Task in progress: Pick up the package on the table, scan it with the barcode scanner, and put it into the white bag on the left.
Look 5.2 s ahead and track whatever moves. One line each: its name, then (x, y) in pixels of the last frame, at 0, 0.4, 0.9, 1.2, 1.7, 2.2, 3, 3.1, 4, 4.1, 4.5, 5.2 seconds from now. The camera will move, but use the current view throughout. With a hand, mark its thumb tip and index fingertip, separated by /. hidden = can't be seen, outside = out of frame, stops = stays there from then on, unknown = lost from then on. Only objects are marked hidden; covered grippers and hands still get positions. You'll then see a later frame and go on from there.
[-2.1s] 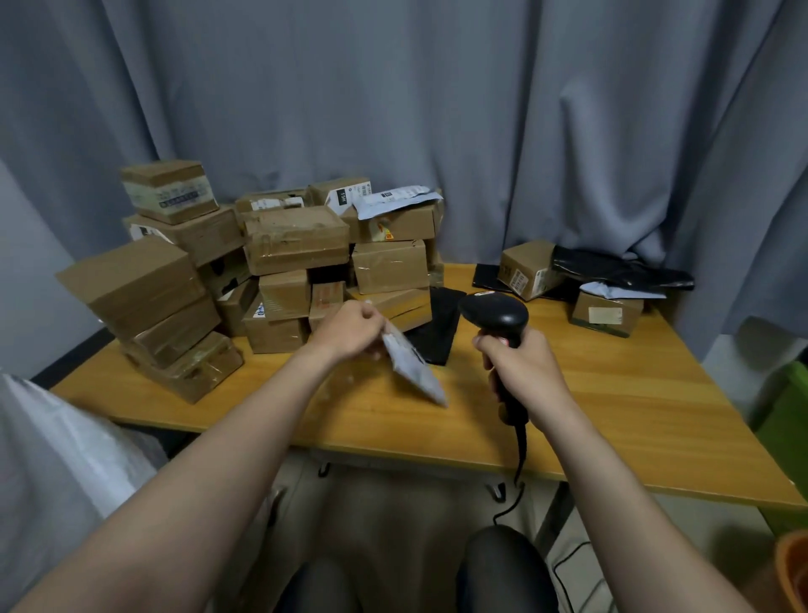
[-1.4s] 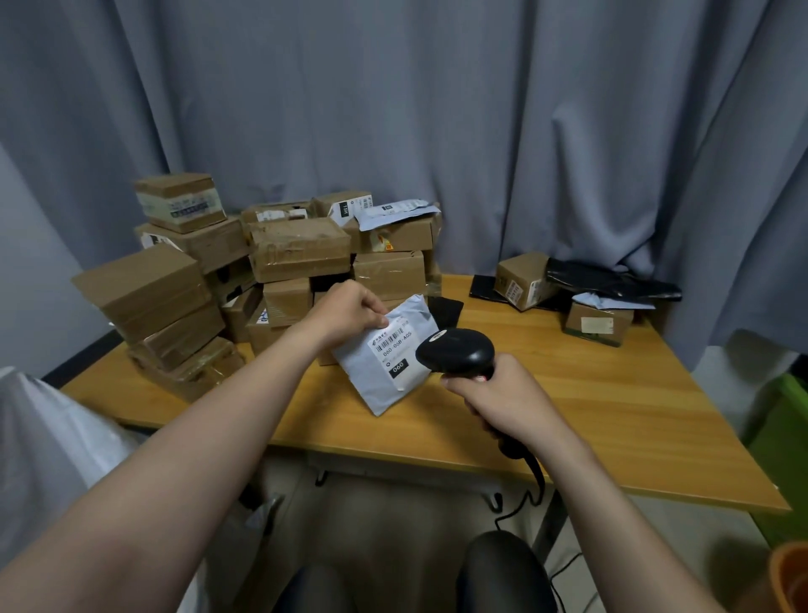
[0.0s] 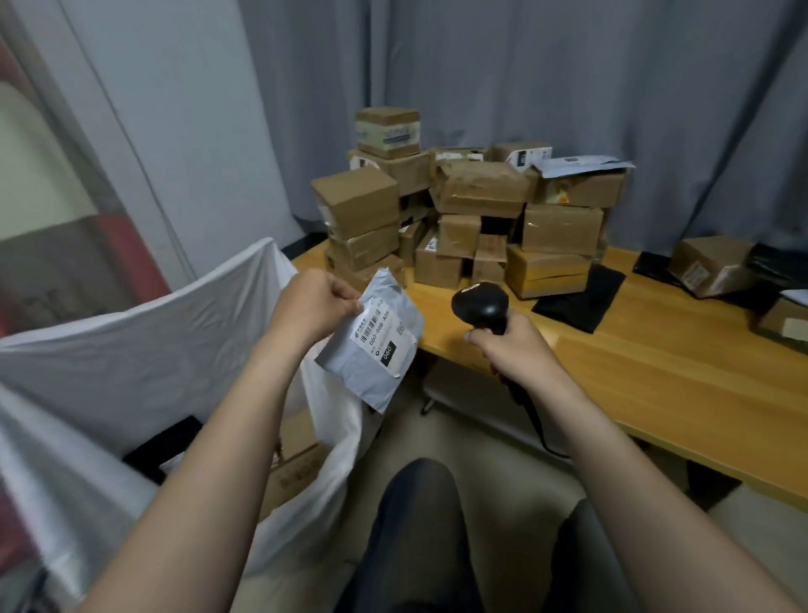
black barcode scanner: (484, 311) (431, 314) (452, 313) (489, 299) (665, 255) outside outside outside (673, 308) (657, 308) (653, 325) (634, 343)
light grey mailer pouch: (374, 341) (261, 370) (295, 470) stops
black mailer pouch with white label: (780, 264) (780, 264) (780, 264) (780, 264) (780, 264) (780, 264) outside outside (585, 330) (577, 332) (575, 345) (566, 332)
left hand: (362, 306)/(359, 308) (240, 340)/(234, 347) (307, 365)/(299, 363) (368, 338)/(358, 335) (525, 295)/(518, 289) (712, 288)/(710, 274) (778, 252)/(786, 252) (781, 230)/(790, 233) (516, 343)/(510, 354) (513, 339)/(503, 346) (547, 355)/(529, 352) (524, 349)/(516, 353)
right hand: (465, 330)/(478, 331) (413, 334)/(420, 331) (434, 327)/(439, 323) (469, 313)/(478, 317) (633, 263)/(643, 265) outside outside outside (646, 320)/(654, 328) (632, 320)/(639, 328) (629, 337)/(635, 345) (609, 359)/(618, 368)

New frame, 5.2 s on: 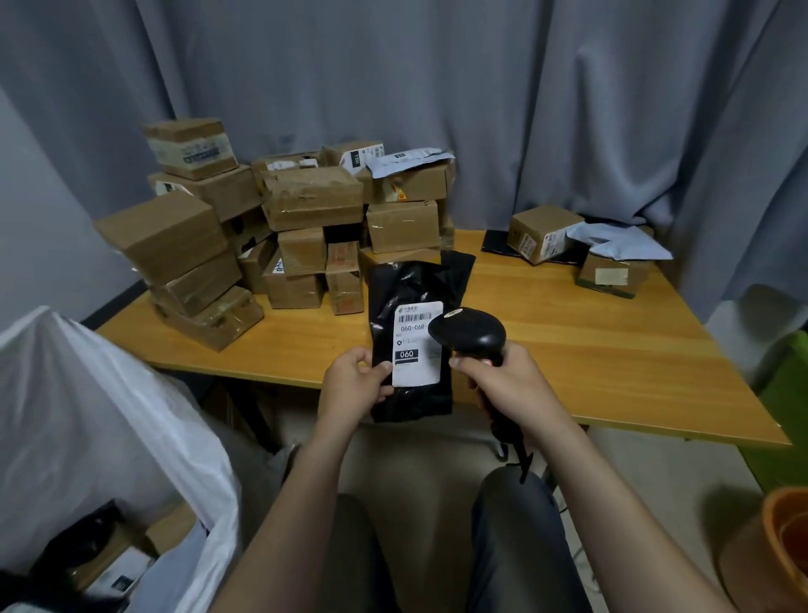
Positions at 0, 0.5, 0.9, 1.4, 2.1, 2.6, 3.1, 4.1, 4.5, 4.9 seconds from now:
black barcode scanner: (471, 337) (444, 364) (443, 366) (439, 363) (301, 358) (278, 360) (315, 330) (655, 194) (662, 228) (668, 240)
black mailer pouch with white label: (412, 341) (358, 356) (345, 356) (341, 357) (94, 435) (81, 506) (136, 560) stops
left hand: (385, 363)/(376, 370) (355, 377)/(348, 388) (344, 380)/(340, 390) (340, 378)/(338, 389) (77, 445)/(52, 464) (84, 520)/(73, 526) (194, 420)/(160, 419) (548, 252)/(538, 236) (604, 255)/(609, 237) (594, 258)/(606, 254)
right hand: (453, 359)/(462, 366) (423, 386)/(448, 420) (421, 389)/(447, 427) (417, 388)/(433, 411) (282, 384)/(294, 386) (260, 386)/(272, 398) (295, 356)/(305, 362) (631, 214)/(639, 221) (645, 243)/(651, 248) (650, 252)/(655, 262)

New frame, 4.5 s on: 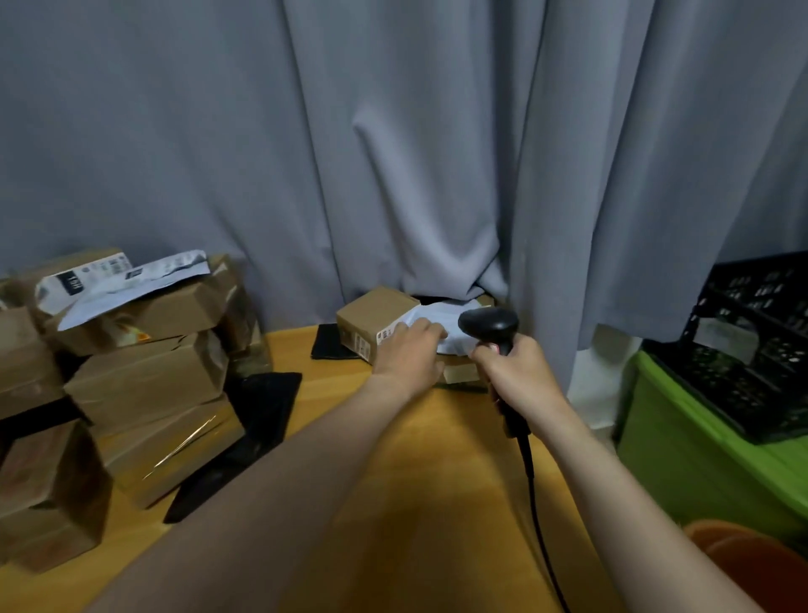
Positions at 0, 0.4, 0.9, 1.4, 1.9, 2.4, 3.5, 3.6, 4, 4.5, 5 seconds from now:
black barcode scanner: (491, 330) (503, 336) (469, 336) (329, 447) outside outside outside outside outside outside outside
light grey mailer pouch: (444, 324) (452, 327) (386, 416) hidden hidden hidden hidden hidden hidden hidden hidden
left hand: (442, 359)/(444, 332) (436, 356)/(449, 345) (381, 378)/(395, 372) (207, 443)/(176, 460) outside/(42, 605) outside outside outside unknown
right hand: (478, 352)/(485, 359) (489, 354)/(497, 365) (449, 362)/(461, 373) (288, 510)/(316, 523) outside outside outside outside outside outside outside

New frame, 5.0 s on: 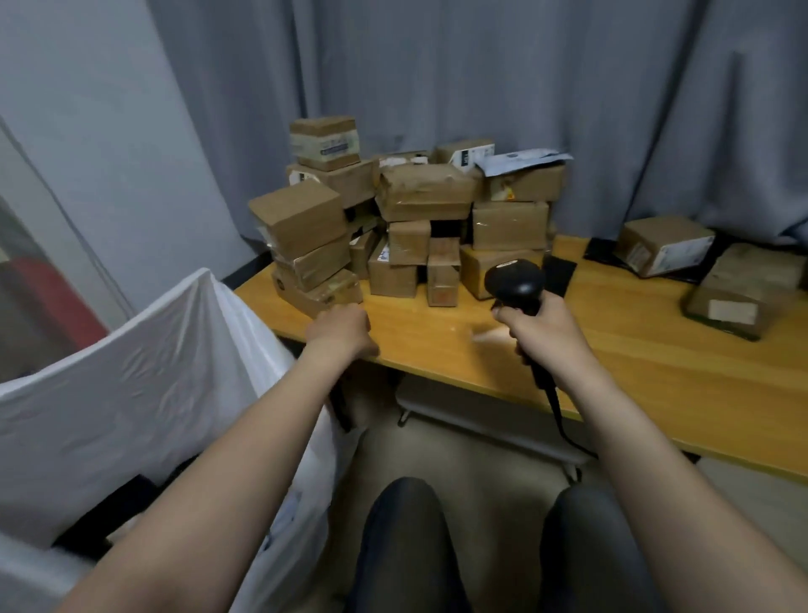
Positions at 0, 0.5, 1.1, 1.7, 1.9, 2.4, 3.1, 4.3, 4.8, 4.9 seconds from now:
black barcode scanner: (518, 287) (779, 247) (795, 262) (768, 274) (737, 291) (691, 319) (575, 347) (593, 346) (576, 327) (578, 326)
P&G cardboard box: (745, 291) (745, 291) (727, 292) (682, 308) (651, 325) (582, 338) (515, 339) (480, 332) (458, 317) (458, 316)
left hand: (381, 351)/(368, 334) (637, 291)/(615, 259) (727, 302)/(713, 254) (721, 310)/(675, 284) (700, 338)/(635, 297) (615, 351)/(547, 327) (520, 357)/(482, 355) (492, 371)/(432, 326) (491, 372)/(412, 304) (491, 369)/(414, 301)
right hand: (493, 305)/(500, 305) (738, 260)/(746, 276) (766, 277)/(772, 275) (737, 277)/(744, 285) (707, 296)/(711, 302) (657, 324)/(664, 331) (549, 357)/(555, 358) (564, 360)/(565, 367) (543, 346)/(559, 372) (547, 345)/(559, 370)

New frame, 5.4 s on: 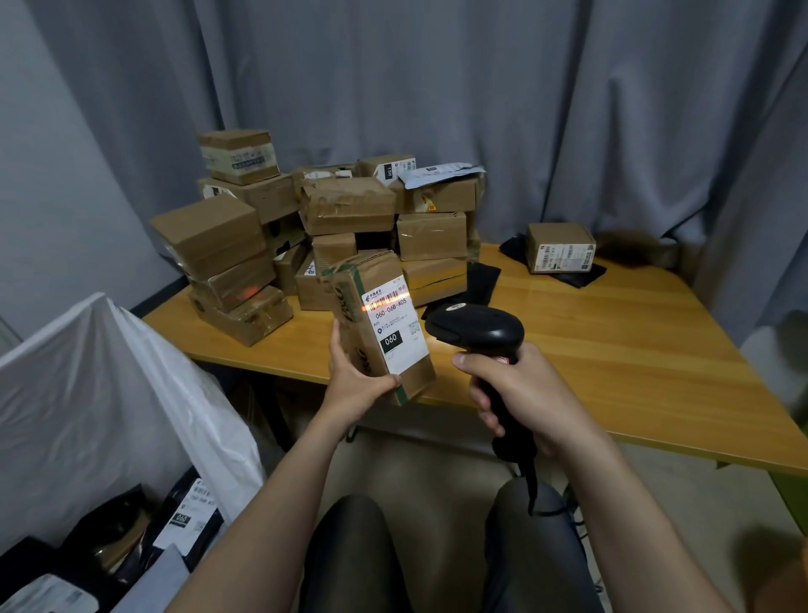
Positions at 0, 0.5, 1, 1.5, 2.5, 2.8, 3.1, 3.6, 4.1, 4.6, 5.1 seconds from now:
black barcode scanner: (480, 334) (481, 333) (407, 355) (326, 388) (459, 327) (550, 276) (601, 239) (628, 228) (619, 246) (622, 240) (593, 252)
P&G cardboard box: (383, 326) (382, 325) (293, 363) (75, 500) (97, 594) stops
small cardboard box with white label: (561, 248) (561, 248) (561, 248) (561, 248) (561, 248) (561, 248) (561, 248) (558, 245) (554, 255) (555, 269) (507, 297)
left hand: (406, 383)/(339, 314) (407, 381)/(340, 313) (314, 423)/(258, 358) (118, 537)/(52, 506) (345, 390)/(337, 347) (446, 326)/(437, 291) (516, 292)/(507, 260) (558, 269)/(550, 236) (566, 264)/(553, 232) (558, 278)/(553, 246) (528, 259)/(517, 235)
right hand: (453, 357)/(473, 388) (455, 355)/(474, 385) (385, 378)/(403, 400) (309, 415)/(326, 432) (435, 345)/(449, 360) (523, 292)/(533, 303) (575, 253)/(581, 263) (609, 239)/(609, 242) (602, 254)/(606, 258) (602, 251)/(606, 257) (567, 271)/(569, 278)

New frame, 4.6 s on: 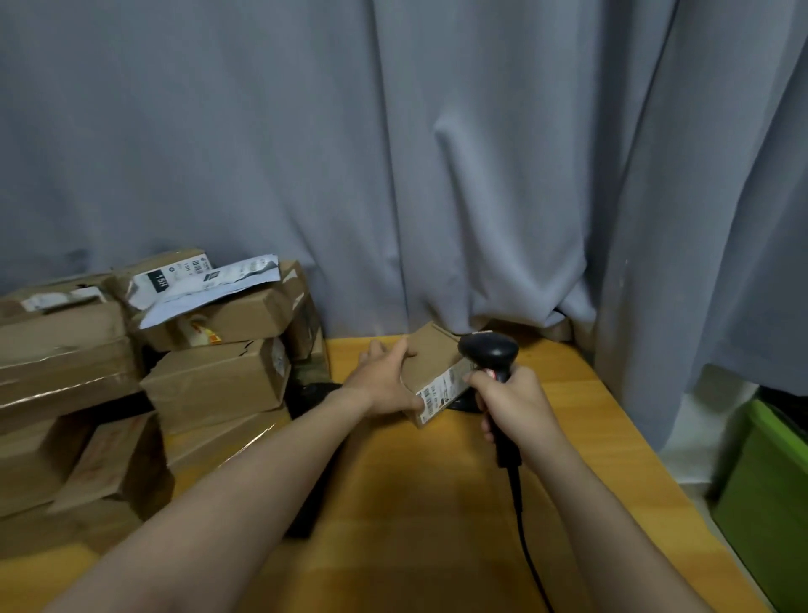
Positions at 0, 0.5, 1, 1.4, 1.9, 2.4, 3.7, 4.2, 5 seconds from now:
black barcode scanner: (491, 355) (416, 471) outside outside outside outside outside outside outside
small cardboard box with white label: (432, 372) (335, 486) outside (145, 609) (146, 604) (149, 607) hidden outside outside
left hand: (424, 407)/(415, 353) (316, 475)/(297, 420) outside/(112, 597) (62, 612)/(110, 566) (65, 608)/(111, 563) (68, 606)/(114, 563) unknown
right hand: (468, 375)/(475, 384) (375, 519)/(382, 532) outside outside outside outside outside outside outside

